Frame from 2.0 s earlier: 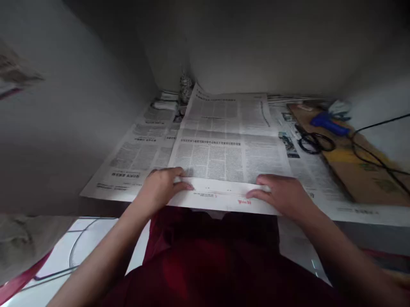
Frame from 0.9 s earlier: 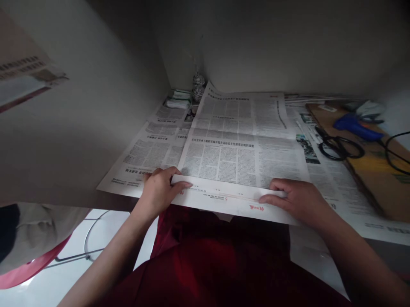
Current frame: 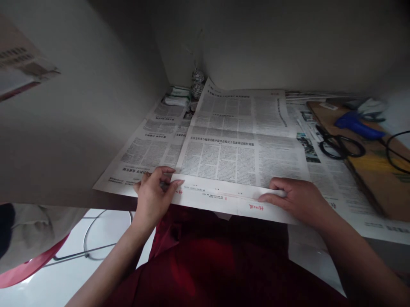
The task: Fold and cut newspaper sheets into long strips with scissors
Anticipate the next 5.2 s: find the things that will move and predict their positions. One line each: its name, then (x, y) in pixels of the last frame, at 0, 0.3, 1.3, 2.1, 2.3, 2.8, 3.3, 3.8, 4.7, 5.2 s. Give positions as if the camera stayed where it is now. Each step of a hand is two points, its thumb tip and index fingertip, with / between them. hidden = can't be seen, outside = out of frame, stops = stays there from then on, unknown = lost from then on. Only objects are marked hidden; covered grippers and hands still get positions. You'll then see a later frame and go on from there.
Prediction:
left hand: (178, 180)/(171, 173) (176, 179)/(167, 172) (171, 182)/(176, 177) (198, 210)/(199, 181) (197, 209)/(195, 181) (192, 205)/(198, 181) (193, 204)/(194, 187) (188, 206)/(200, 186) (191, 205)/(217, 191) (209, 208)/(228, 193)

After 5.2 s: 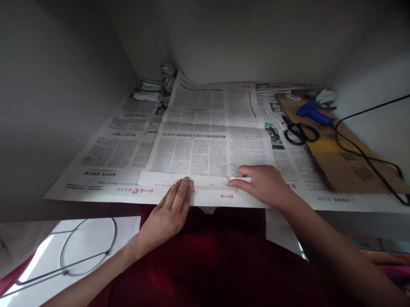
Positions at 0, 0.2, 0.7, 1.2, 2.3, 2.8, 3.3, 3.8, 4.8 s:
left hand: (183, 203)/(197, 186) (187, 203)/(205, 188) (191, 199)/(212, 185) (199, 200)/(216, 182) (210, 198)/(234, 185) (208, 197)/(234, 186) (208, 196)/(236, 185) (208, 195)/(239, 186) (207, 200)/(220, 183)
right hand: (230, 181)/(246, 184) (230, 180)/(246, 185) (229, 180)/(245, 183) (253, 175)/(267, 181) (274, 181)/(293, 193) (272, 183)/(291, 196) (274, 180)/(285, 191) (284, 183)/(283, 180) (246, 208)/(264, 179)

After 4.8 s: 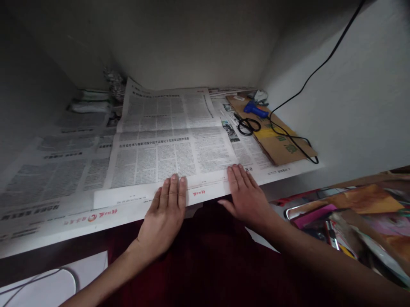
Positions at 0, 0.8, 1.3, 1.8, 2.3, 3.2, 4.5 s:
newspaper sheet with folded edge: (175, 130) (169, 130) (170, 130) (166, 131) (166, 131) (173, 129) (173, 129)
left hand: (181, 202)/(188, 181) (169, 204)/(178, 183) (171, 206)/(185, 185) (176, 205)/(184, 185) (122, 221)/(116, 196) (145, 232)/(135, 188) (135, 216)/(147, 188)
right hand: (219, 198)/(228, 168) (184, 220)/(180, 185) (225, 195)/(230, 168) (199, 208)/(187, 183) (198, 205)/(188, 184) (222, 197)/(225, 163) (231, 188)/(231, 165)

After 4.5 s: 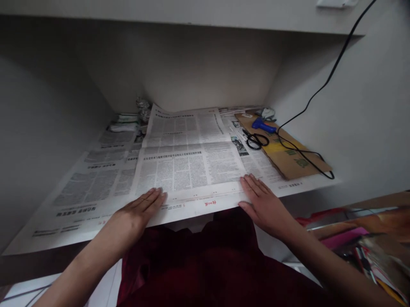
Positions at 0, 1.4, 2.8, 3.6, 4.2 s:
newspaper sheet with folded edge: (188, 145) (184, 145) (196, 140) (191, 140) hidden
left hand: (152, 222)/(164, 196) (130, 204)/(149, 185) (154, 170)/(157, 161) (191, 177)/(182, 165) unknown
right hand: (241, 201)/(240, 178) (217, 120)/(219, 121) (225, 185)/(223, 181) (222, 194)/(215, 189) (254, 143)/(256, 139)

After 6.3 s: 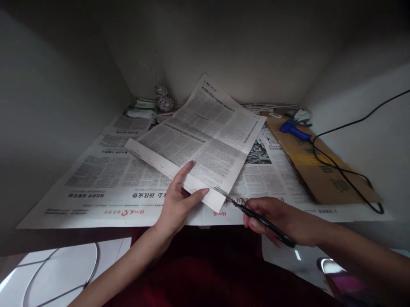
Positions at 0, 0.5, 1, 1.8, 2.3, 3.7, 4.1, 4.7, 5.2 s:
black scissors: (251, 214) (251, 213) (249, 212) (248, 213) (244, 212) (228, 199) (229, 195) (230, 196) (226, 193)
right hand: (241, 226)/(251, 228) (242, 228)/(251, 227) (241, 223)/(252, 228) (240, 224)/(253, 228) (236, 221)/(249, 226) (223, 213)/(234, 216) (220, 204)/(232, 214) (225, 201)/(239, 218) (222, 191)/(235, 220)

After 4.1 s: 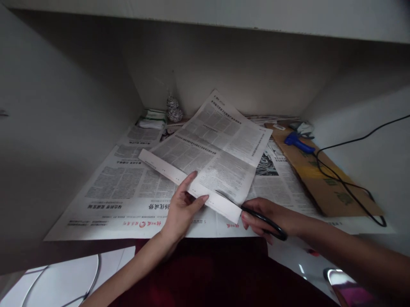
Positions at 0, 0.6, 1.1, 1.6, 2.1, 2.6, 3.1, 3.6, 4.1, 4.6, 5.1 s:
black scissors: (249, 212) (253, 214) (250, 212) (238, 207) (240, 208) (238, 209) (232, 204) (232, 205) (234, 201) (225, 199) (225, 200)
left hand: (207, 196)/(196, 173) (208, 197)/(196, 172) (209, 200)/(197, 172) (210, 199)/(197, 172) (209, 199)/(196, 172) (208, 199)/(196, 172) (208, 199)/(197, 172) (208, 198)/(196, 172) (197, 191)/(189, 170) (202, 195)/(193, 170) (201, 195)/(192, 170)
right hand: (236, 218)/(246, 226) (243, 216)/(254, 232) (240, 207)/(250, 233) (226, 211)/(240, 222) (226, 214)/(241, 222) (226, 215)/(239, 221) (218, 210)/(234, 214) (220, 213)/(239, 216) (224, 208)/(239, 218) (213, 201)/(222, 215) (212, 207)/(223, 214)

